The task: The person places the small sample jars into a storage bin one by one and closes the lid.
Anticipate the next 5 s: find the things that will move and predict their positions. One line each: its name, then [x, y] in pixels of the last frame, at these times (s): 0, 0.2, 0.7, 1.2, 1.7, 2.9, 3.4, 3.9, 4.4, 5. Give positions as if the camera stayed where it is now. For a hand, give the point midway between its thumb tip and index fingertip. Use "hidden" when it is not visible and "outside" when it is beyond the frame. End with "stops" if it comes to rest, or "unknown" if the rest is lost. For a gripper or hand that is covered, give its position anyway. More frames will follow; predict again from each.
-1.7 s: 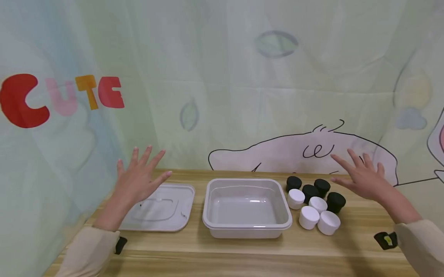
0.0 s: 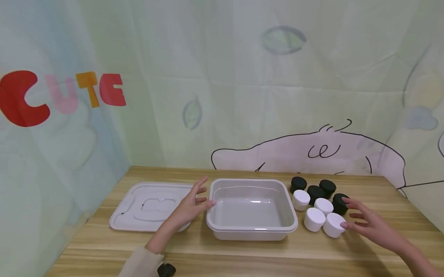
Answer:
white sample jar: [334, 225] [334, 225] [335, 226] [335, 226] [341, 220] [302, 197] [283, 202] [274, 209] [272, 217] [274, 220]
left hand: [204, 188] [206, 190] [210, 196] stops
right hand: [331, 209] [329, 214] [326, 220] [324, 221] [332, 214] [293, 193] [273, 198] [264, 206] [261, 215] [266, 219]

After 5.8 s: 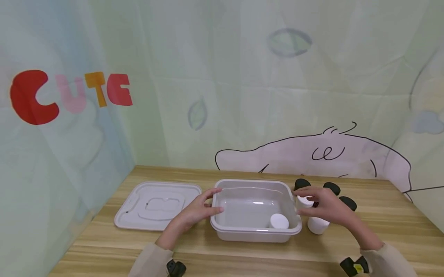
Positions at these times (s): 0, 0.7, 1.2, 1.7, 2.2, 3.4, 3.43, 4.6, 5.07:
white sample jar: [318, 224] [318, 224] [317, 222] [315, 224] [319, 215] [285, 203] [284, 203] [261, 217] [260, 221]
right hand: [285, 203] [308, 210] [306, 215] [302, 218] [308, 209] [275, 199] [273, 199] [249, 214] [251, 219]

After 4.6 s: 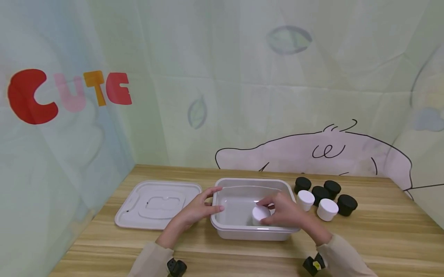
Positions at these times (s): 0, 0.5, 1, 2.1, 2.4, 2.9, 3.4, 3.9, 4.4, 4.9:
white sample jar: [327, 210] [327, 210] [327, 210] [327, 210] [327, 210] [327, 210] [329, 207] [321, 199] [305, 196] [282, 195]
right hand: [249, 212] [251, 218] [252, 214] [311, 196] [316, 200] [315, 203] [317, 201] [309, 192] [293, 187] [270, 190]

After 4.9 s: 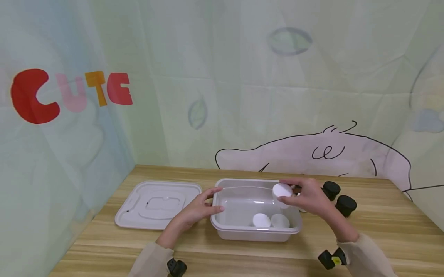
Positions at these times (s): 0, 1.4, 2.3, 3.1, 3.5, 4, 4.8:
white sample jar: [282, 195] [241, 216] [243, 220] stops
right hand: [270, 190] [229, 214] [239, 207] [292, 187] [293, 192] [292, 194] [295, 187]

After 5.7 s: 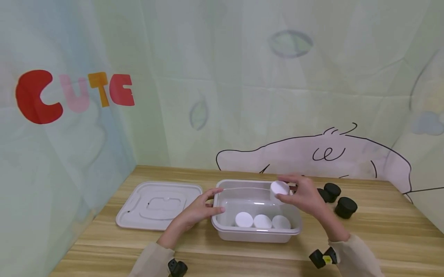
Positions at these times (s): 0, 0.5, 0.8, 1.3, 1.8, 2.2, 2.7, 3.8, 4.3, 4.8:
white sample jar: [280, 192] [250, 195] [237, 201] [231, 206] [227, 214] stops
right hand: [268, 187] [238, 191] [225, 196] [217, 202] [213, 213] [215, 214] [227, 206] [320, 187] [332, 197] [333, 197]

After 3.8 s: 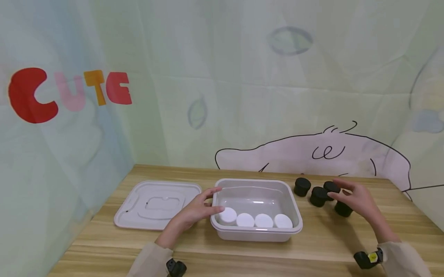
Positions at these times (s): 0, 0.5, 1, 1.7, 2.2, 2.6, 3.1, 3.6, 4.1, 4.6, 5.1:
black sample jar: [344, 206] [345, 205] [345, 205] [332, 187] [306, 185] [286, 190] [276, 198] [273, 205] [274, 208] stops
right hand: [319, 186] [332, 196] [332, 196] [320, 181] [294, 179] [275, 185] [263, 194] [259, 201] [259, 203] [276, 189] [305, 182]

